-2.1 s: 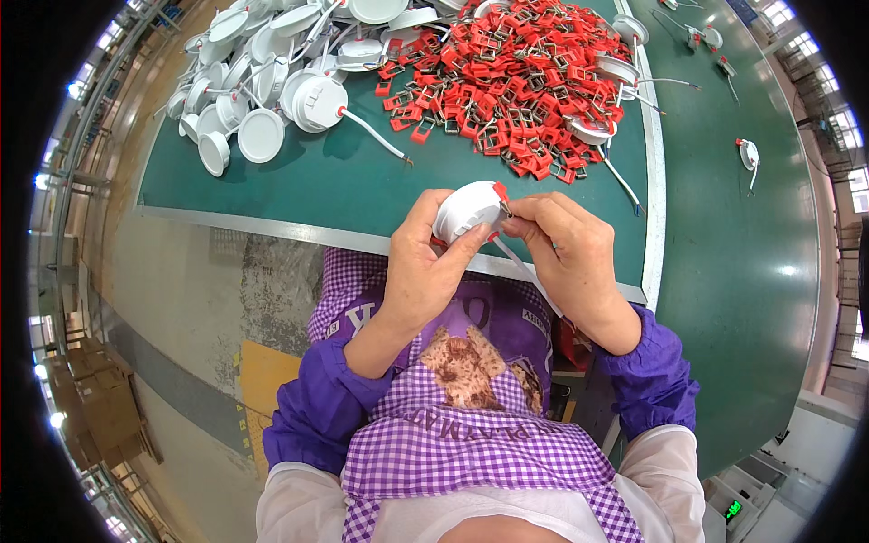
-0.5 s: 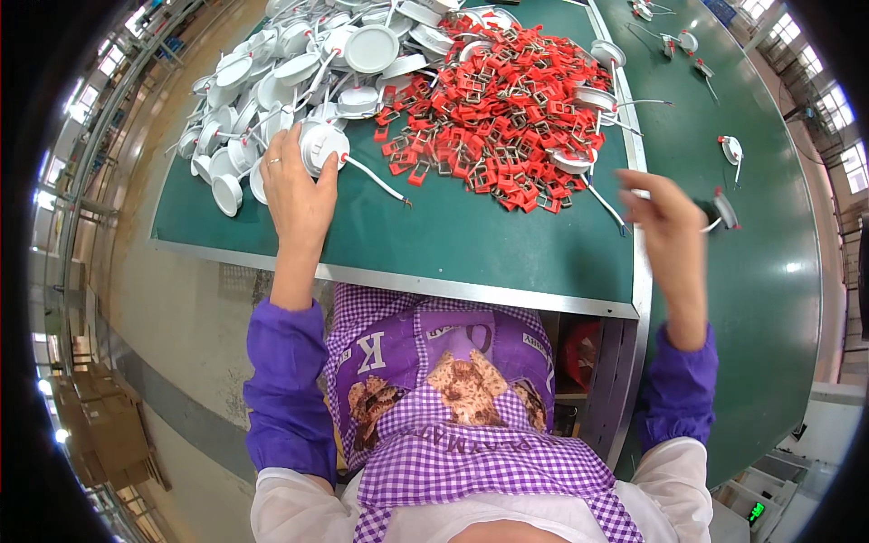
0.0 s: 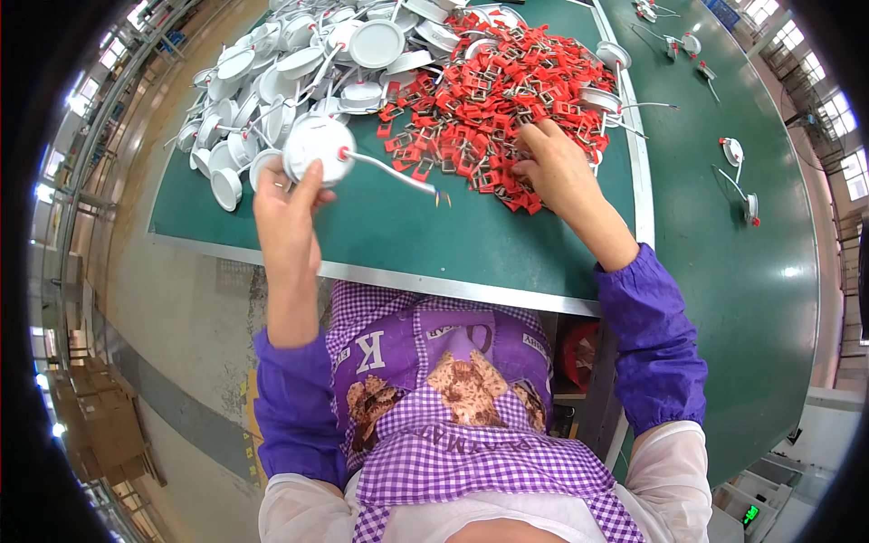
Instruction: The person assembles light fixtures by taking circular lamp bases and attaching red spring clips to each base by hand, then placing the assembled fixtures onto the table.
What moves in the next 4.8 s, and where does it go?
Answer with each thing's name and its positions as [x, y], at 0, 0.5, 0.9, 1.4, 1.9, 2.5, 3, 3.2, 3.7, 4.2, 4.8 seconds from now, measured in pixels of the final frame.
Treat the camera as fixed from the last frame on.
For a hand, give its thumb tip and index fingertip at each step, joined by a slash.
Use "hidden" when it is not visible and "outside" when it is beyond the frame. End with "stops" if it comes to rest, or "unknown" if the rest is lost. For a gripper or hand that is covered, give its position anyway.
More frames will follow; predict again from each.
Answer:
white round lamp base with wire: [319, 149] [465, 254] [470, 253] [484, 271] [479, 287] [456, 231] [457, 231] [454, 228] [463, 239] [487, 265] [665, 223]
red spring clip: [524, 152] [501, 223] [499, 238] [511, 250] [493, 270] [458, 263] [429, 257] [426, 255] [436, 268] [456, 288] hidden
red spring clip: hidden hidden hidden hidden hidden [540, 179] [497, 207] [491, 213] [497, 218] [526, 238] hidden
left hand: [324, 163]/[311, 151] [470, 259]/[465, 242] [491, 258]/[478, 245] [496, 285]/[488, 258] [490, 297]/[489, 254] [436, 239]/[439, 218] [471, 241]/[457, 221] [469, 241]/[452, 217] [480, 256]/[469, 230] [504, 282]/[493, 254] [469, 216]/[465, 165]
right hand: [521, 163]/[530, 147] [512, 229]/[520, 220] [515, 264]/[510, 249] [519, 271]/[521, 235] [518, 259]/[515, 225] [543, 183]/[543, 169] [514, 217]/[514, 205] [504, 230]/[507, 217] [506, 244]/[511, 229] [532, 264]/[534, 216] [675, 243]/[678, 208]

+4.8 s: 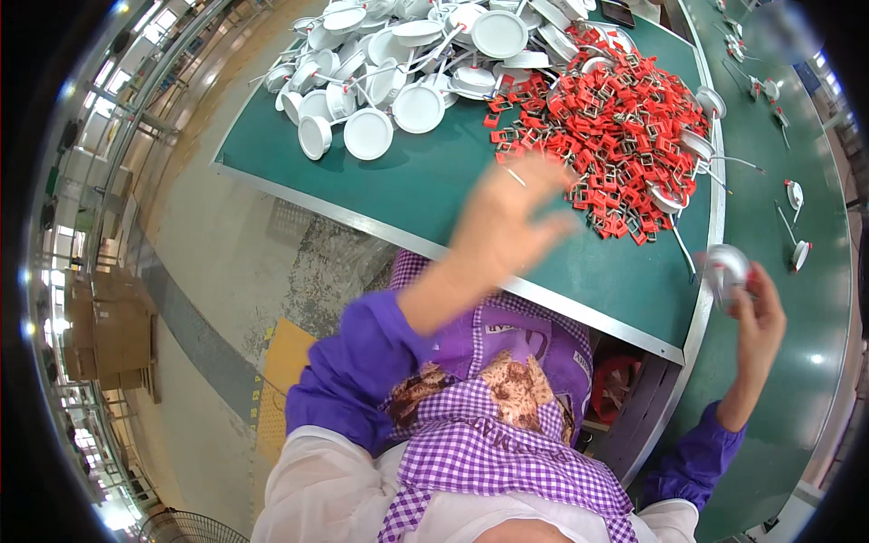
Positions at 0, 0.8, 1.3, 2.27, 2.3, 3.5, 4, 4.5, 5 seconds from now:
white round lamp base with wire: [726, 274] [794, 267] stops
white round lamp base with wire: [418, 107] [421, 106] [473, 186] [553, 232] [551, 233] [560, 271] [559, 269] [566, 261] [568, 261]
red spring clip: hidden [518, 181] [535, 195] [580, 225] [579, 224] hidden hidden hidden hidden
red spring clip: hidden hidden hidden hidden hidden [599, 222] [617, 209] [595, 251] [594, 250]
left hand: [558, 223]/[566, 174] [459, 135]/[453, 92] [482, 178]/[472, 148] [558, 239]/[544, 210] [559, 240]/[546, 211] [559, 288]/[557, 253] [551, 265]/[553, 242] [580, 276]/[574, 244] [582, 280]/[577, 248]
right hand: [730, 295]/[739, 263] [527, 175]/[533, 164] [540, 190]/[552, 185] [581, 250]/[587, 239] [581, 250]/[587, 238] [602, 236]/[608, 215] [617, 217]/[615, 203] [600, 268]/[605, 254] [605, 275]/[604, 262]

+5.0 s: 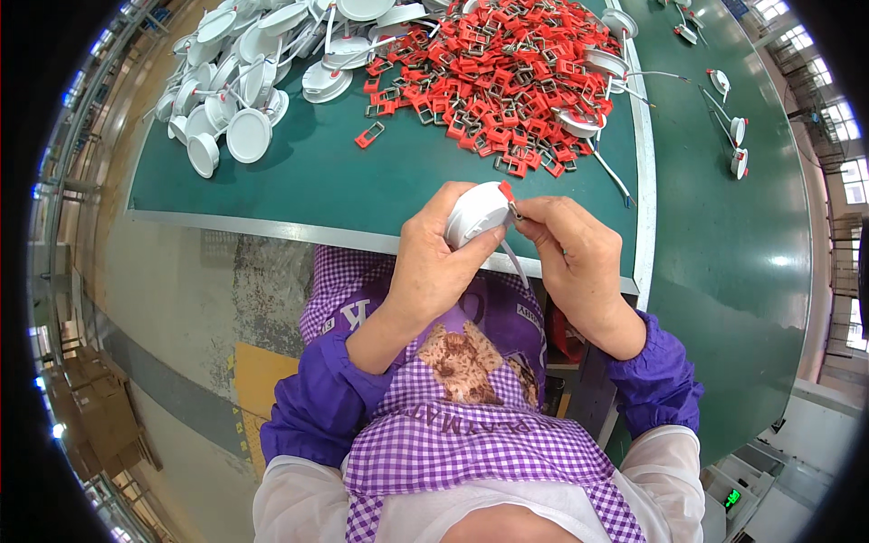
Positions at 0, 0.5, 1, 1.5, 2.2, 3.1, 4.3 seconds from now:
white round lamp base with wire: [478, 216] [512, 245] [703, 191] [735, 177] stops
white round lamp base with wire: [248, 136] [248, 136] [248, 136] [293, 136] [295, 87] [438, 161] [448, 162]
red spring clip: [509, 197] [544, 219] [727, 192] hidden hidden hidden hidden
left hand: [504, 232]/[491, 199] [522, 261]/[523, 224] [351, 130]/[315, 93] [312, 139]/[277, 111] [326, 86]/[304, 60] [440, 162]/[429, 140] [473, 188]/[461, 155]
right hand: [529, 221]/[524, 208] [542, 251]/[545, 194] [707, 198]/[717, 172] [386, 145]/[384, 133] [504, 148]/[503, 139] [511, 164]/[520, 154] [496, 187]/[498, 165]

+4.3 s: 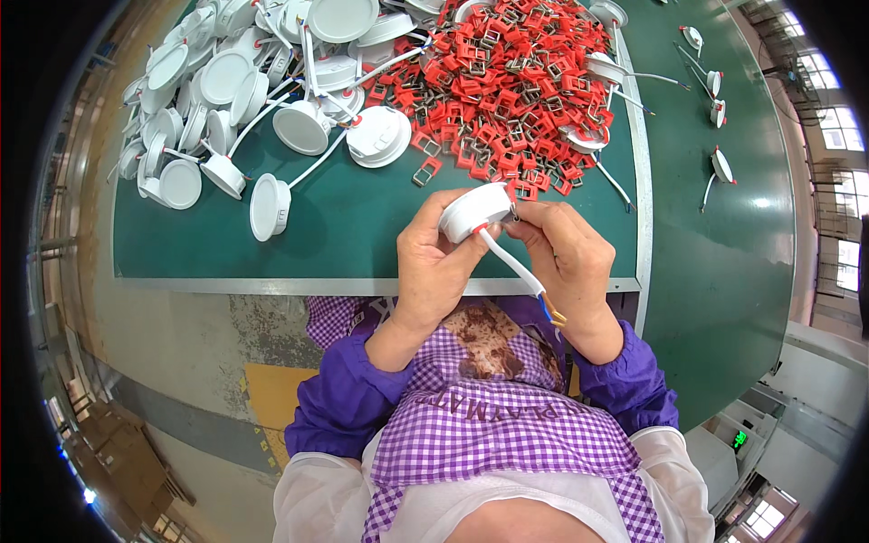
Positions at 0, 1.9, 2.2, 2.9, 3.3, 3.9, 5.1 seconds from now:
white round lamp base with wire: [475, 213] [480, 241] [484, 246] [500, 258] [535, 265] [723, 155] [723, 155]
white round lamp base with wire: [379, 136] [379, 136] [379, 136] [379, 136] [379, 136] [400, 173] [488, 115]
red spring clip: hidden [520, 215] [509, 222] [529, 231] [562, 231] hidden hidden
left hand: [497, 228]/[479, 194] [489, 252]/[473, 215] [495, 253]/[483, 221] [511, 271]/[508, 236] [532, 284]/[535, 234] [404, 197]/[410, 156] [450, 92]/[458, 65]
right hand: [518, 225]/[521, 208] [524, 233]/[519, 217] [519, 242]/[524, 228] [528, 259]/[537, 211] [568, 259]/[569, 218] [452, 196]/[447, 180] [561, 163]/[559, 152]

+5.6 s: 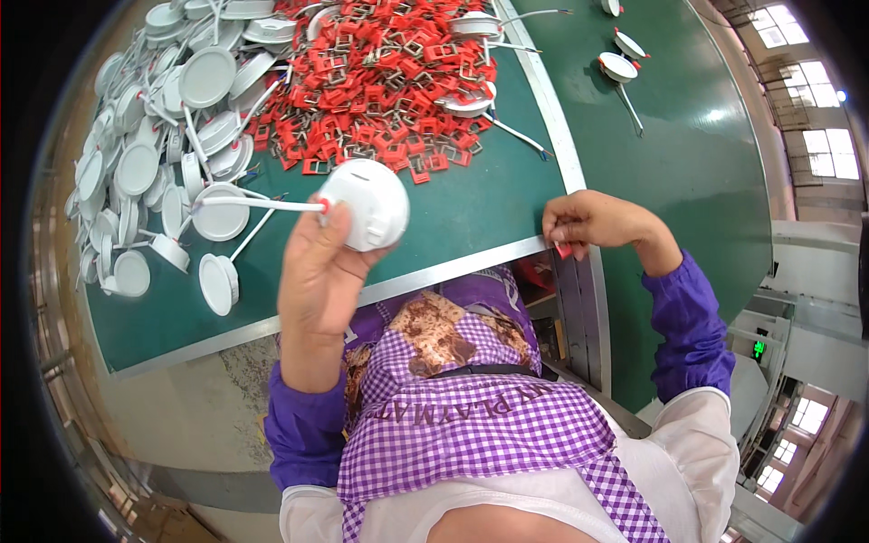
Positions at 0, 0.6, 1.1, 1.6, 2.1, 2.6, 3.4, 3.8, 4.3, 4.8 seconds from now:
white round lamp base with wire: [364, 205] [373, 220] [372, 219] [404, 258] [383, 251] [371, 256] [385, 252] [389, 247] [378, 232] [388, 237]
red spring clip: [562, 248] [403, 186] [401, 190] [438, 230] [420, 226] hidden hidden hidden hidden hidden
red spring clip: [481, 159] [481, 159] [481, 159] [481, 159] [493, 152] [496, 165] [428, 183] [405, 164] [382, 210] [398, 212]
left hand: [336, 208]/[347, 178] [388, 220]/[371, 199] [394, 226]/[375, 198] [420, 277]/[409, 246] [392, 267]/[376, 233] [392, 269]/[376, 244] [395, 254]/[386, 217] [403, 255]/[387, 212] [399, 246]/[380, 223] [395, 252]/[381, 232]
right hand: [547, 230]/[550, 236] [420, 187]/[423, 172] [426, 213]/[414, 198] [445, 251]/[433, 202] [493, 165]/[496, 153] [498, 181]/[502, 174] [451, 188]/[440, 175] [415, 169]/[415, 163] [412, 234]/[403, 218] [424, 233]/[411, 223]

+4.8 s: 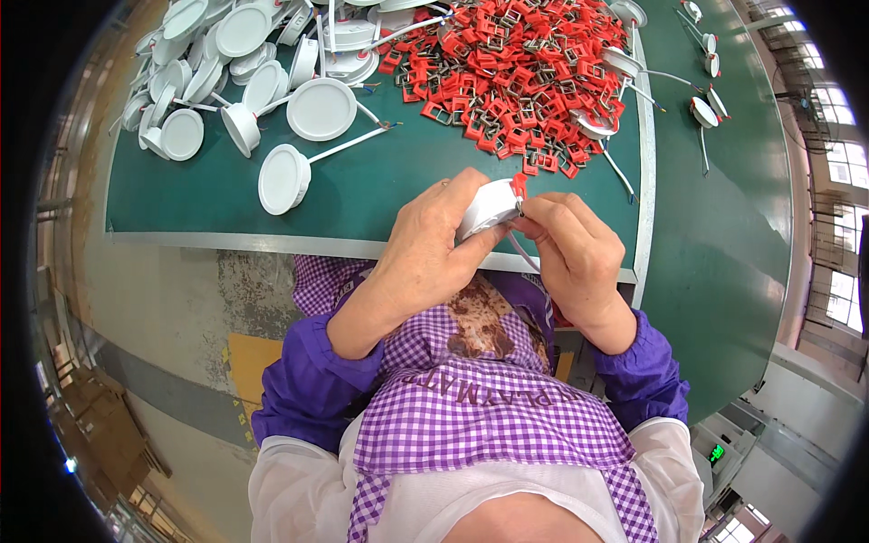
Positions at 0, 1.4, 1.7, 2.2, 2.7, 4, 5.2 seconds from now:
white round lamp base with wire: [489, 208] [725, 200] stops
white round lamp base with wire: [284, 179] [318, 189] [444, 207] [469, 194] [467, 192] [434, 209] [473, 198]
red spring clip: hidden [532, 161] [534, 160] [507, 180] [504, 175] hidden hidden
red spring clip: hidden hidden hidden hidden hidden [536, 157] [509, 185]
left hand: [492, 224]/[487, 200] [335, 187]/[321, 164] [441, 207]/[434, 184] [490, 204]/[473, 174] [489, 207]/[473, 180] [445, 222]/[436, 193] [488, 218]/[476, 185]
right hand: [529, 218]/[528, 204] [543, 167]/[548, 155] [545, 167]/[543, 149] [518, 197]/[523, 186] [516, 204]/[514, 182] [534, 161]/[542, 143] [516, 210]/[520, 198]

